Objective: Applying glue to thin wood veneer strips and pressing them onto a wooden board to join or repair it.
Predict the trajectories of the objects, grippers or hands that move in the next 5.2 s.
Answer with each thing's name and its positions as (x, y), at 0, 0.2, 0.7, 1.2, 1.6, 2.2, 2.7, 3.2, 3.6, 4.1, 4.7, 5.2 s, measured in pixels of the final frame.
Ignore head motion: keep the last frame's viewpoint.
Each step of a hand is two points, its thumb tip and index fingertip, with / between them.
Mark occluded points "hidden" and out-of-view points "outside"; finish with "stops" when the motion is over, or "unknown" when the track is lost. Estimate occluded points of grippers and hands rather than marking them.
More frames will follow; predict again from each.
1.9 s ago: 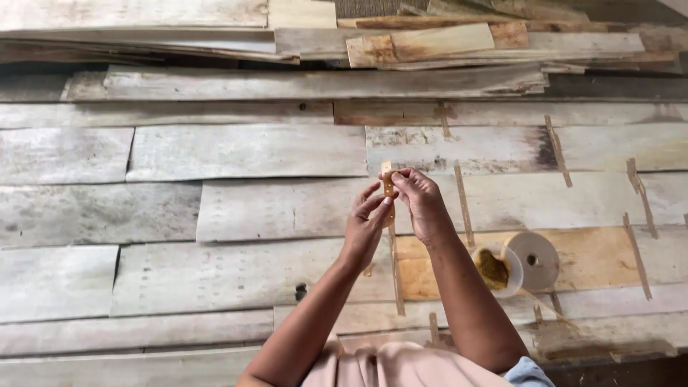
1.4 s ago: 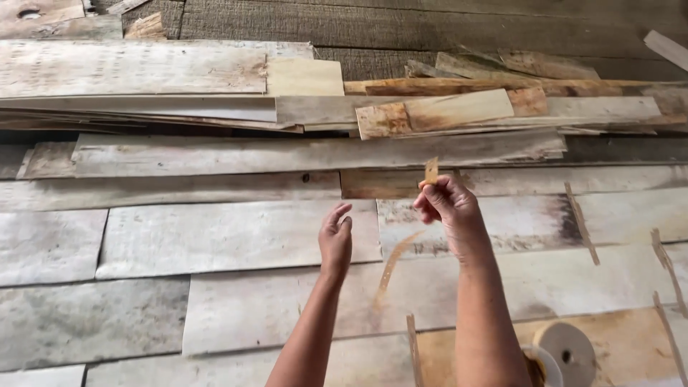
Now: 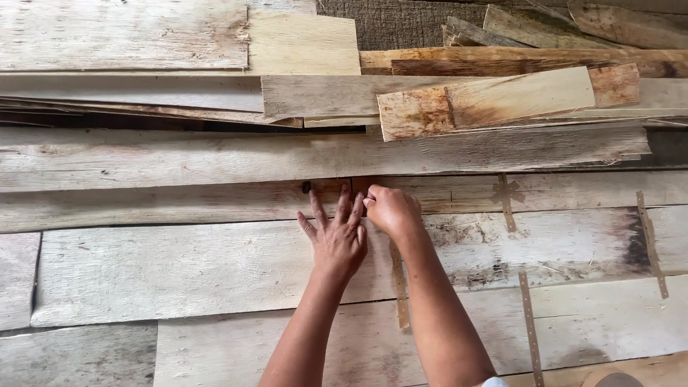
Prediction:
brown perforated paper tape strip: (396, 263) (394, 269) (398, 256) (354, 236) (352, 222) (349, 221) (310, 287) (302, 277) (342, 241) (380, 254) (371, 256) (367, 258)
left hand: (357, 231)/(358, 199) (358, 232)/(358, 199) (365, 232)/(367, 192) (357, 233)/(353, 230) (352, 229)/(343, 235) (349, 226)/(344, 232) (360, 236)/(354, 222) (359, 228)/(353, 213) (341, 193)/(334, 164) (346, 212)/(350, 169) (348, 229)/(368, 209) (348, 226)/(369, 202)
right hand: (371, 203)/(369, 209) (370, 204)/(371, 205) (390, 197)/(385, 187) (384, 200)/(389, 191) (373, 203)/(388, 193) (360, 207)/(379, 202) (352, 210)/(377, 200) (364, 198)/(387, 188) (389, 195)/(375, 202) (377, 244)/(380, 243) (371, 239)/(373, 241) (368, 239)/(369, 240)

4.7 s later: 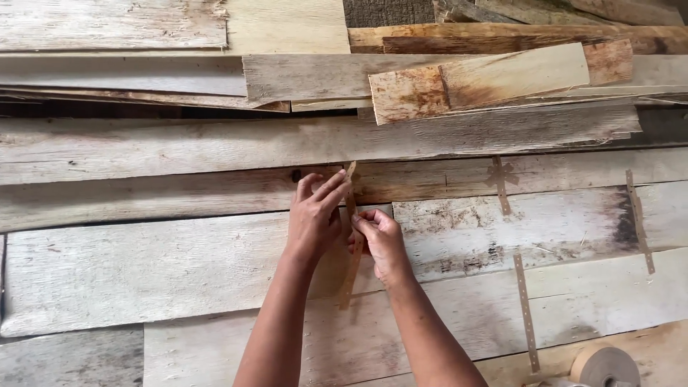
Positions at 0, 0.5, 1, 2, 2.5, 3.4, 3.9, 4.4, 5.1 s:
brown perforated paper tape strip: (356, 234) (352, 237) (352, 245) (354, 247) (365, 182) hidden hidden hidden (379, 206)
left hand: (331, 207)/(352, 186) (331, 205)/(352, 179) (337, 195)/(351, 177) (349, 215)/(349, 175) (345, 212)/(347, 171) (353, 211)/(339, 182) (353, 208)/(337, 185) (355, 215)/(337, 186) (327, 210)/(338, 181)
right hand: (355, 217)/(357, 219) (352, 217)/(354, 218) (349, 222)/(351, 225) (346, 221)/(347, 224) (362, 186)/(368, 186) (376, 166)/(373, 174) (365, 177)/(355, 181) (358, 178)/(368, 174) (353, 246)/(376, 238)

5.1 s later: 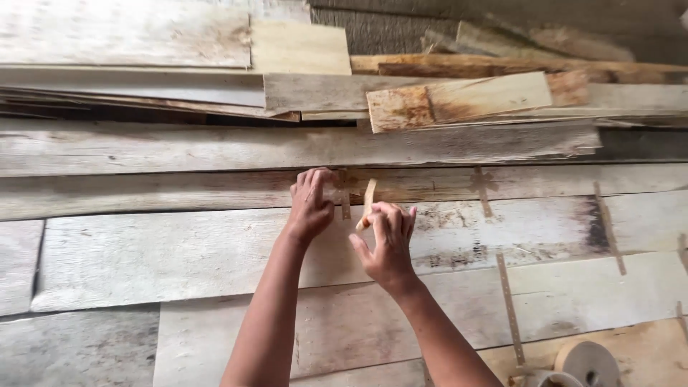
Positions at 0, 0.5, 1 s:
brown perforated paper tape strip: (369, 200) (423, 369) (542, 386)
left hand: (324, 208)/(335, 182) outside/(421, 368) outside
right hand: (346, 235)/(366, 227) (436, 370)/(428, 351) (567, 374)/(582, 365)

